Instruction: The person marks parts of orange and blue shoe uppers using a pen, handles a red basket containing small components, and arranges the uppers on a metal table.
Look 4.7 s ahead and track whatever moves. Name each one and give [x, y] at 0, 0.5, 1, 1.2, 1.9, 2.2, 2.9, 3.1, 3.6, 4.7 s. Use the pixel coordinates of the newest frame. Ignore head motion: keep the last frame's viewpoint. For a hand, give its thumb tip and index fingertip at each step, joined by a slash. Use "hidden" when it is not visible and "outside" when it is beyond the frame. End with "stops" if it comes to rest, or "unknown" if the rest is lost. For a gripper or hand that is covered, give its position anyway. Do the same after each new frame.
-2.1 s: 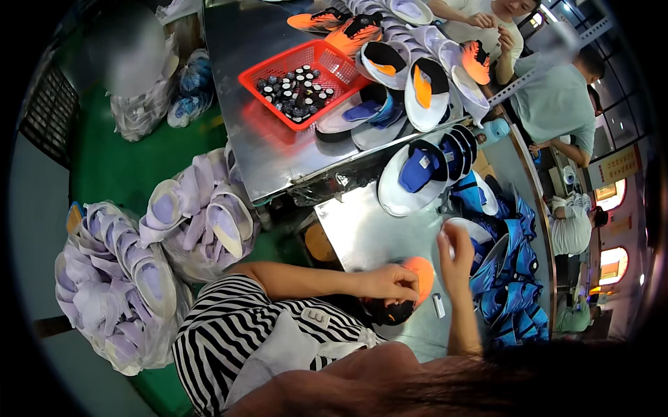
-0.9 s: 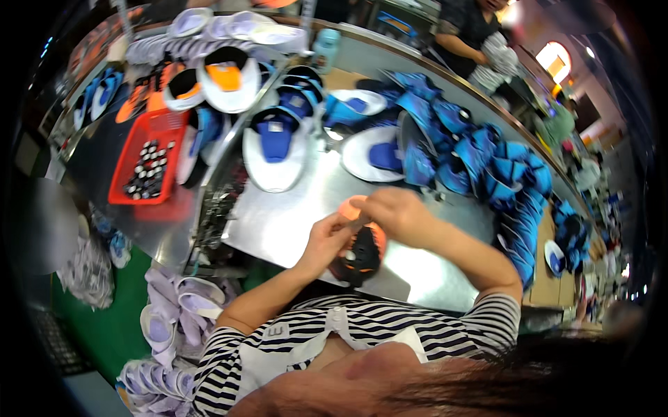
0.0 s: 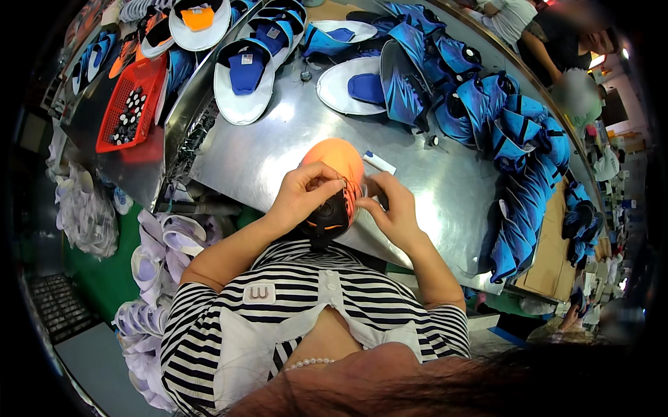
orange and black shoe upper: [330, 188] [330, 192] [329, 204] [321, 200] [323, 178] [324, 177] [323, 177] [323, 179] [304, 183] [312, 198]
black pliers: [374, 194] [366, 196] [376, 192] [376, 185] [375, 190] [373, 185] [362, 197] [359, 186] [392, 177] [419, 167]
white and blue lighter-like marker: [380, 163] [380, 163] [380, 163] [380, 163] [380, 163] [380, 163] [380, 163] [380, 163] [378, 163] [350, 171]
small round lace dial: hidden hidden [329, 203] [316, 191] [331, 186] [338, 183] hidden hidden hidden [329, 164]
left hand: [340, 185]/[340, 185] [339, 191]/[334, 191] [325, 190]/[325, 201] [310, 178]/[313, 189] [332, 180]/[336, 176] [329, 186]/[334, 184] [337, 192]/[332, 191] [340, 188]/[332, 196] [325, 200]/[327, 202] [327, 174]/[336, 167]
right hand: [360, 195]/[365, 190] [357, 210]/[356, 179] [383, 191]/[384, 186] [377, 179]/[379, 172] [377, 188]/[375, 168] [348, 193]/[348, 186] [354, 210]/[354, 178] [358, 199]/[360, 177] [384, 178]/[393, 168] [337, 174]/[332, 160]

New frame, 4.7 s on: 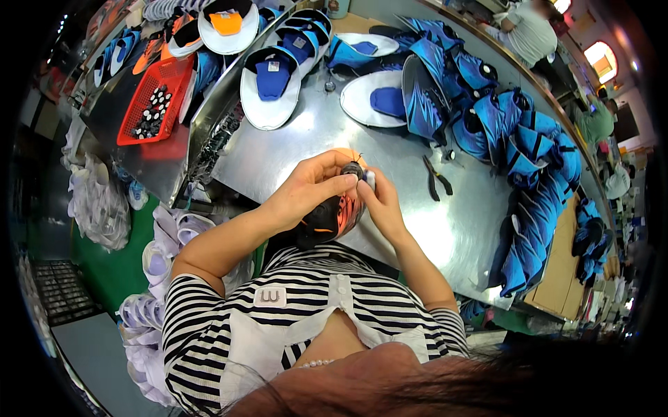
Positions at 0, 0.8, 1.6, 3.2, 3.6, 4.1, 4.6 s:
orange and black shoe upper: [334, 203] [325, 190] [325, 189] [350, 189] [358, 191] [350, 184] [349, 184]
white and blue lighter-like marker: [371, 179] [367, 187] [368, 193] [356, 199] [413, 215] [374, 206] [370, 204]
small round lace dial: [353, 171] [347, 195] [342, 195] [346, 139] [327, 145] [341, 164] [355, 183]
left hand: [350, 181]/[359, 175] [344, 196]/[350, 205] [342, 193]/[343, 203] [344, 143]/[350, 143] [321, 146]/[327, 140] [347, 169]/[358, 172] [347, 176]/[355, 179]
right hand: [358, 182]/[353, 169] [378, 169]/[358, 172] [378, 176]/[359, 175] [338, 195]/[335, 196] [390, 208]/[393, 189] [375, 215]/[365, 193] [366, 205]/[369, 193]

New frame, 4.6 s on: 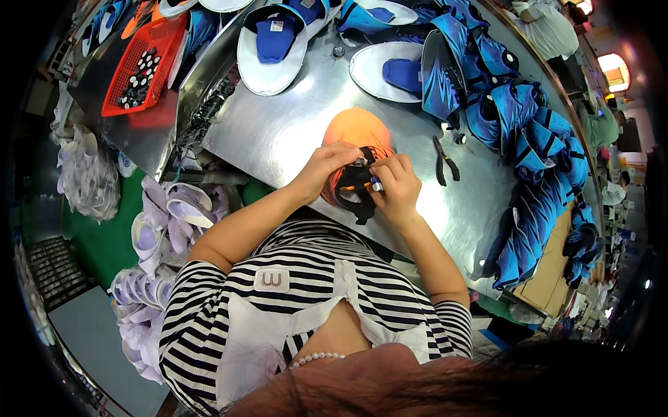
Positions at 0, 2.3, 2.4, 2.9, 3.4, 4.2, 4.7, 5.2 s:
orange and black shoe upper: [355, 162] [352, 143] [354, 156] [172, 2] outside outside outside outside
orange and black shoe upper: [224, 4] [224, 4] [224, 4] [224, 4] [224, 4] hidden [174, 13] [184, 9]
white and blue lighter-like marker: [376, 185] [383, 189] [401, 149] [354, 68] [365, 129] [365, 131] [360, 122] [367, 125]
left hand: [352, 152]/[359, 155] [354, 183]/[356, 173] [346, 163]/[353, 130] outside outside unknown
right hand: [370, 185]/[375, 173] [368, 180]/[368, 170] [372, 142]/[375, 133] [335, 76]/[335, 73] [350, 132]/[350, 133] [351, 131]/[352, 133] [348, 127]/[351, 127] [353, 135]/[356, 130]

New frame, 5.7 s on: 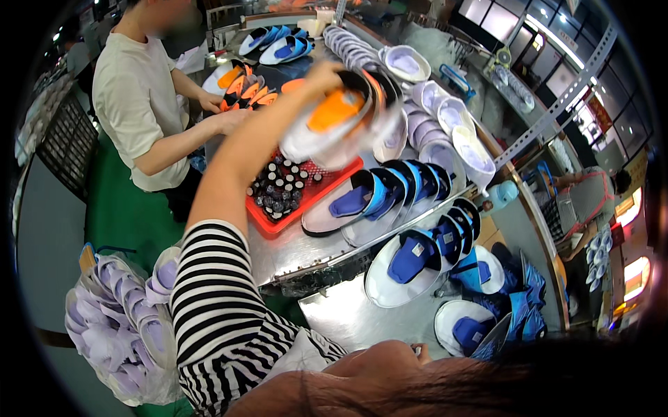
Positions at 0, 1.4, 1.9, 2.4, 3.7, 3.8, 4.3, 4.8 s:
orange and black shoe upper: [344, 123] hidden [320, 123] [320, 123] [320, 123] [320, 123] hidden hidden
orange and black shoe upper: [326, 117] [317, 132] stops
white and blue lighter-like marker: [417, 350] [416, 357] [427, 387] [430, 399] stops
red basket of small dials: [292, 188] [284, 163] [343, 360] [410, 373] [419, 359] [419, 359] [411, 357] [411, 357]
stack of blue shoe uppers: [420, 255] [420, 255] [420, 255] [420, 255] [420, 255] [427, 258] [287, 194] [322, 186]
left hand: [352, 89]/[355, 82] [232, 188]/[238, 183] [274, 363]/[281, 350] [364, 380]/[362, 373] [444, 253]/[474, 217] [446, 247]/[476, 214] [305, 185]/[344, 162] [317, 177]/[340, 147]
right hand: [407, 351]/[410, 349] [410, 355]/[419, 352] [421, 385]/[428, 383] [422, 401]/[439, 392] [483, 252]/[488, 237] [486, 264]/[495, 246] [467, 375]/[468, 370] [424, 400]/[446, 391]

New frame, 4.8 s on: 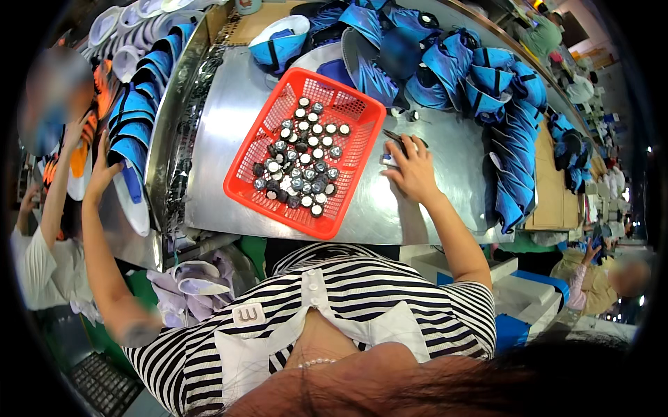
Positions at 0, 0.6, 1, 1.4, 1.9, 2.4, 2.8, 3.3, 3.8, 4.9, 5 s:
black pliers: [402, 140] [399, 149] [408, 139] [411, 141] [447, 142] [469, 143] stops
white and blue lighter-like marker: [388, 158] [408, 151] [428, 128] [446, 123] [439, 154] [496, 191] [434, 155] [397, 153] [354, 153] [374, 207] [375, 210]
red basket of small dials: [306, 152] [306, 152] [304, 151] [327, 167] [407, 183] [470, 164] stops
stack of blue shoe uppers: [132, 156] [132, 184] stops
blue and black shoe upper: [279, 44] [279, 44] [279, 44] [279, 44] [279, 44] [279, 44] [279, 44] [218, 123] [331, 211] stops
blue and black shoe upper: [372, 71] [372, 71] [372, 71] [372, 71] [372, 71] [372, 71] [372, 71] [387, 135] [395, 138] stops
small round lace dial: [268, 85] [268, 85] [268, 85] [268, 85] [268, 85] [269, 100] [271, 114] [274, 136] [338, 205] [330, 181] [333, 184]
left hand: [114, 161]/[104, 129] [236, 173]/[210, 158] [280, 207]/[282, 194] [299, 236]/[300, 215] [393, 229]/[395, 220] [466, 225]/[465, 228] [295, 76]/[293, 51] [212, 149]/[214, 136] [280, 224]/[263, 204] [330, 182]/[334, 175] [332, 183]/[338, 178]
right hand: [388, 169]/[395, 142] [406, 157]/[406, 143] [414, 130]/[416, 124] [420, 122]/[419, 116] [431, 156]/[438, 146] [478, 185]/[483, 177] [419, 151]/[430, 135] [395, 170]/[413, 143] [340, 156]/[338, 145] [362, 216]/[349, 202] [364, 217]/[351, 205]

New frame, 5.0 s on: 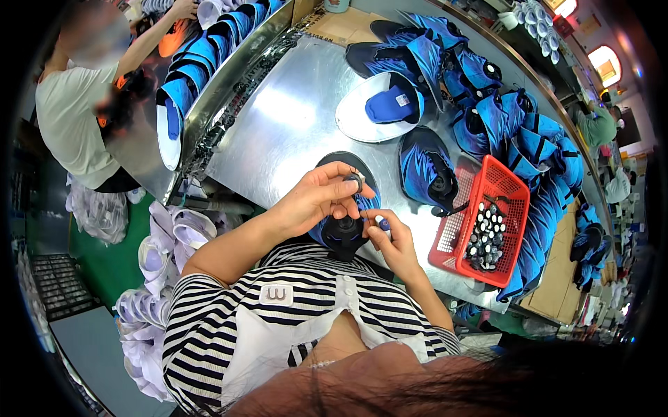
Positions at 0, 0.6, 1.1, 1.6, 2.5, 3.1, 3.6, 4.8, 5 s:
white and blue lighter-like marker: [383, 223] [375, 184] [374, 198] [372, 201] [383, 215] [375, 203] [417, 215] [379, 210] [374, 211]
blue and black shoe upper: [344, 208] [344, 208] [344, 208] [344, 208] [344, 208] [344, 208] [344, 208] [359, 183] [358, 185]
small round lace dial: [354, 182] [359, 202] [360, 206] [362, 210] [357, 176] [361, 151] [340, 164] [363, 182] hidden
left hand: [353, 181]/[360, 179] [356, 201]/[360, 207] [360, 208]/[363, 217] [363, 209]/[359, 219] [350, 172]/[358, 179] [361, 156]/[365, 156] [334, 163]/[344, 160] [361, 189]/[361, 185] [358, 207]/[357, 183]
right hand: [371, 228]/[363, 212] [379, 184]/[364, 186] [385, 181]/[368, 185] [384, 186]/[369, 184] [366, 211]/[362, 209] [351, 200]/[346, 192] [401, 209]/[396, 186] [368, 203]/[374, 191] [369, 205]/[365, 184]

